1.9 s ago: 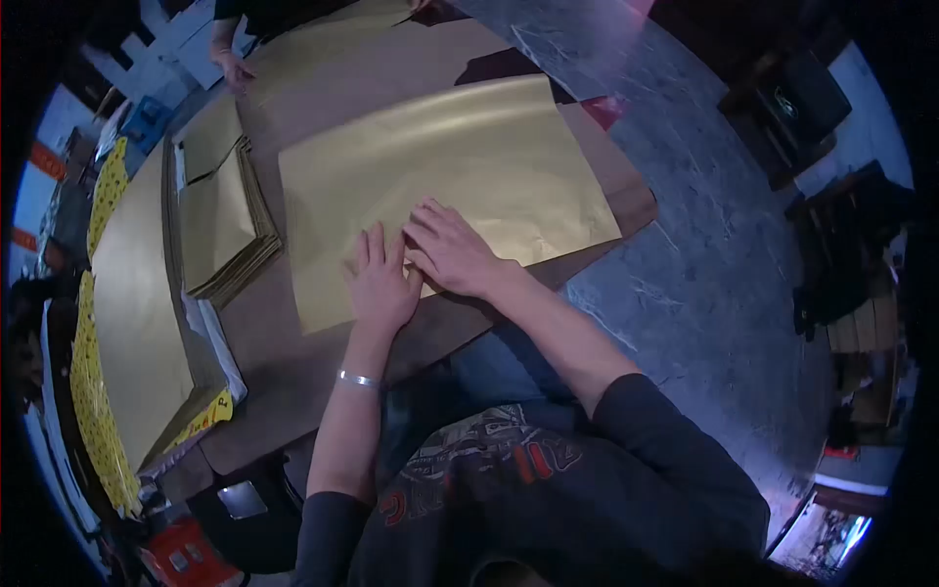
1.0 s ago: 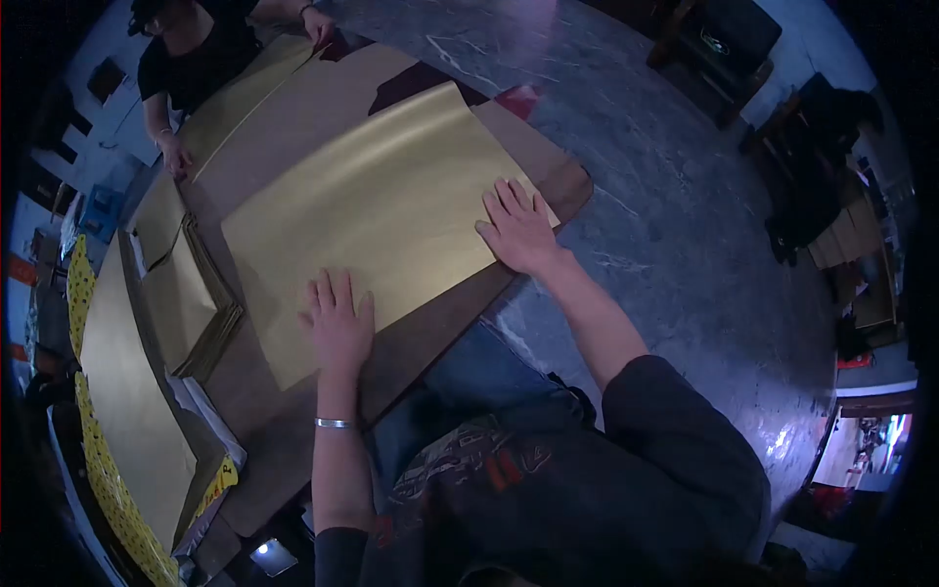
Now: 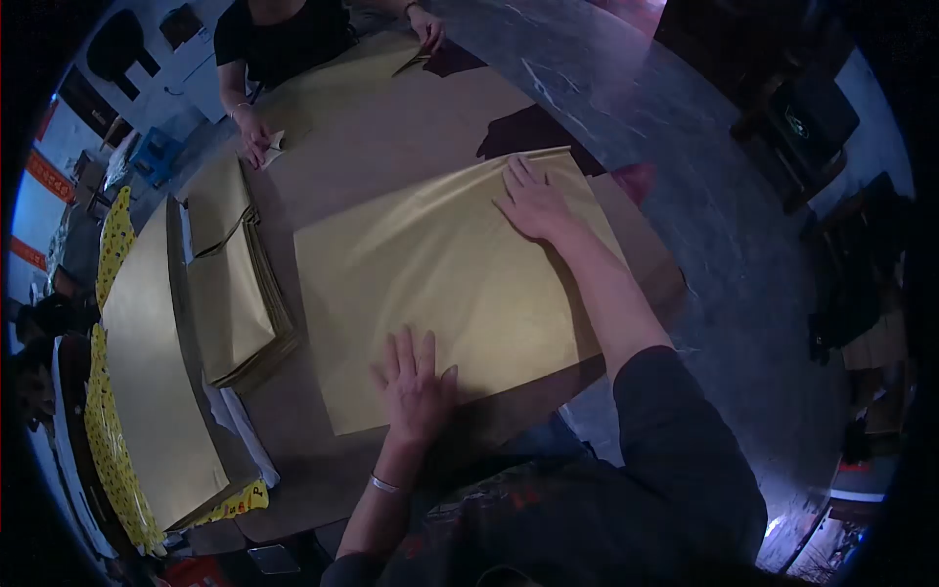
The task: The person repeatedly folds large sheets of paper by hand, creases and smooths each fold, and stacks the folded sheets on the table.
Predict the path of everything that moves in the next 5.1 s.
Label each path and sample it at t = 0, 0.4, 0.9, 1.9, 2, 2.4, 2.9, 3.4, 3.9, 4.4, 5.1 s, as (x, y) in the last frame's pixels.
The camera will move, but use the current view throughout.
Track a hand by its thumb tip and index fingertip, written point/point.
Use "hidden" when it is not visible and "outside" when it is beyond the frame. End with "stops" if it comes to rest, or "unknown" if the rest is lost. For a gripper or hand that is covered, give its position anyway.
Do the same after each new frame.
left hand: (451, 373)/(427, 336) (450, 375)/(427, 337) (430, 355)/(418, 327) (384, 239)/(367, 215) (386, 242)/(369, 216) (380, 232)/(355, 202) (432, 236)/(413, 196) (406, 229)/(384, 200) (336, 241)/(312, 221) (332, 243)/(312, 222) unknown
right hand: (496, 196)/(508, 166) (498, 220)/(508, 177) (460, 282)/(463, 241) (388, 245)/(384, 213) (392, 228)/(395, 192) (437, 196)/(447, 164) (439, 178)/(444, 153) (444, 174)/(447, 158) (353, 242)/(353, 209) (420, 208)/(426, 175) (531, 170)/(545, 143)

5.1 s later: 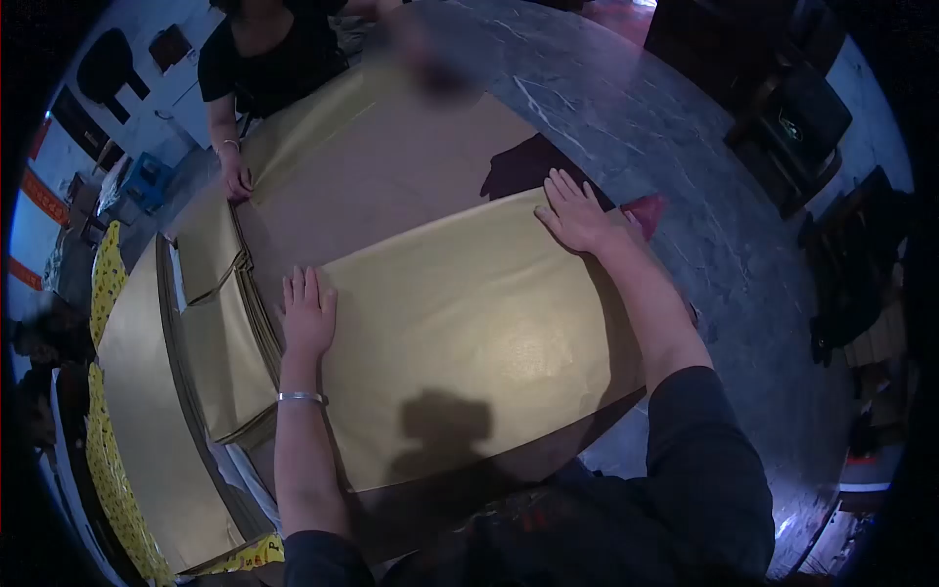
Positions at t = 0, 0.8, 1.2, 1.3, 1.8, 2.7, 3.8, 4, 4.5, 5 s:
right hand: (539, 210)/(551, 178) (436, 258)/(443, 219) unknown

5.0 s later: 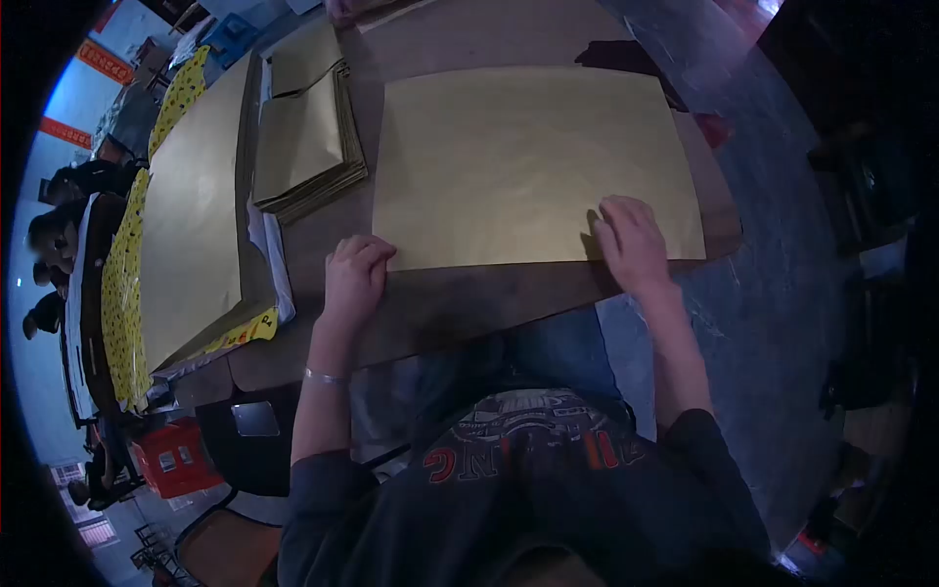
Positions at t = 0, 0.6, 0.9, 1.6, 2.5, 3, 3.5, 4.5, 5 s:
large gold paper sheet: (534, 164) (546, 166) (547, 167) (528, 159) (525, 168) (533, 168) (534, 177) (537, 188) (533, 188)
left hand: (382, 258)/(390, 253) (390, 263)/(386, 256) (387, 261)/(385, 254) (440, 237)/(433, 208) (447, 254)/(436, 215) (454, 201)/(446, 163) (465, 92)/(451, 71) unknown
right hand: (600, 225)/(605, 201) (456, 234)/(459, 193) (586, 201)/(603, 170) (466, 205)/(469, 163) (619, 95)/(633, 77) (538, 89)/(548, 63) (484, 99)/(489, 74) (543, 80)/(555, 60) (632, 86)/(650, 73)

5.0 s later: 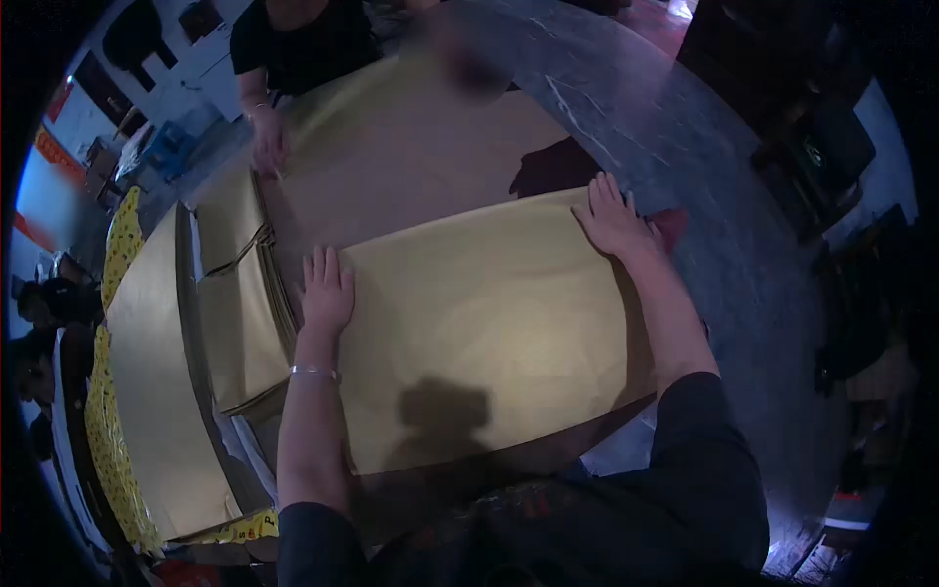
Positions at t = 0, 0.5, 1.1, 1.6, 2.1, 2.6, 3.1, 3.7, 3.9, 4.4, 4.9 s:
large gold paper sheet: (487, 332) (462, 332) (439, 338) (372, 352) (415, 209) (248, 197) (496, 467) (488, 460) (493, 470) (475, 444) (489, 449)
left hand: (344, 270)/(326, 247) (334, 252)/(326, 247) (325, 237)/(317, 240) (192, 413)/(208, 323) (260, 243)/(262, 224) (91, 340)/(76, 293) (420, 537)/(422, 531) (421, 539)/(420, 535) (419, 541)/(416, 534) (425, 546)/(415, 531) (436, 556)/(438, 547)
right hand: (575, 208)/(592, 180) (521, 218)/(530, 189) (375, 221)/(380, 175) (302, 108)/(325, 106) outside unknown

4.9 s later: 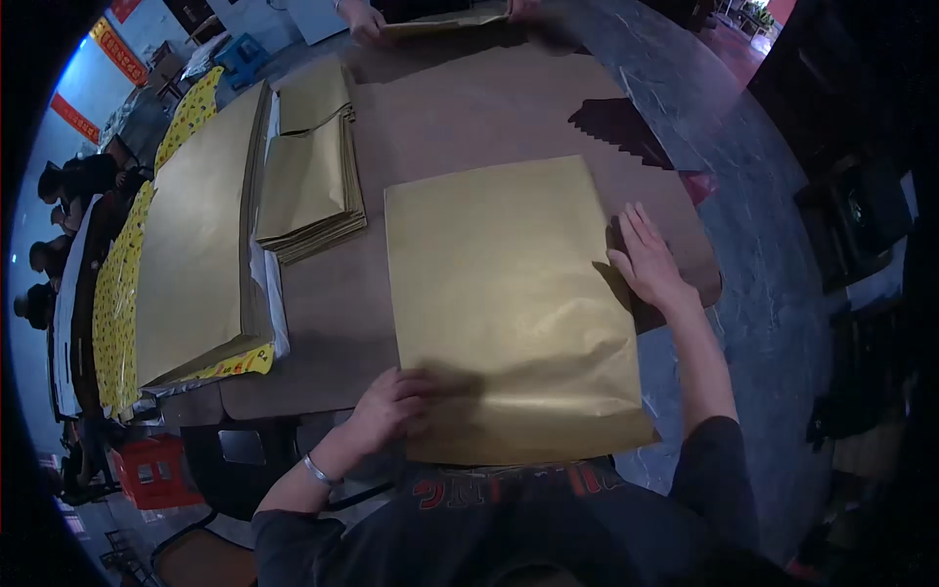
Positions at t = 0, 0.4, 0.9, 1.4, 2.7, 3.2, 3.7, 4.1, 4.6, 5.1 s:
large gold paper sheet: (508, 311) (504, 307) (500, 300) (497, 298) (497, 299) (488, 301) (499, 303) (507, 282) (498, 243) (495, 237)
left hand: (422, 422)/(429, 408) (417, 406)/(431, 385) (420, 406)/(436, 380) (421, 401)/(435, 377) (424, 407)/(438, 378) (432, 423)/(450, 403) (416, 400)/(424, 386) (396, 365)/(400, 349) (400, 273)/(396, 260) (396, 277)/(378, 250)
right hand: (614, 253)/(625, 213) (559, 218)/(585, 181) unknown

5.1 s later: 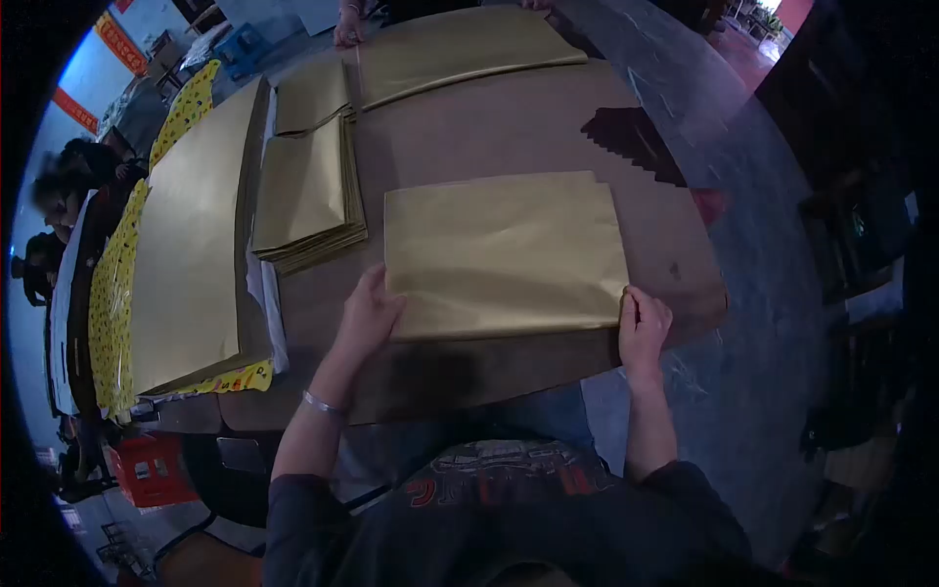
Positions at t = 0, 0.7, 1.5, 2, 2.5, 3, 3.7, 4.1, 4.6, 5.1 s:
large gold paper sheet: (503, 257) (493, 252) (491, 251) (498, 253) (502, 269) (506, 271) (504, 280) (495, 261) (490, 266) (492, 273)
left hand: (399, 296)/(380, 265) (384, 295)/(383, 276) (381, 293)/(384, 282) (382, 298)/(385, 285) (390, 318)/(392, 313) (387, 314)/(390, 305) stops
right hand: (627, 299)/(628, 292) (618, 283)/(621, 285) (620, 287)/(623, 281) (620, 298)/(620, 290) (622, 324)/(622, 318) (620, 336)/(618, 325) (619, 310)/(622, 295) (517, 203)/(515, 188) (511, 199)/(517, 196) (511, 201)/(518, 196)

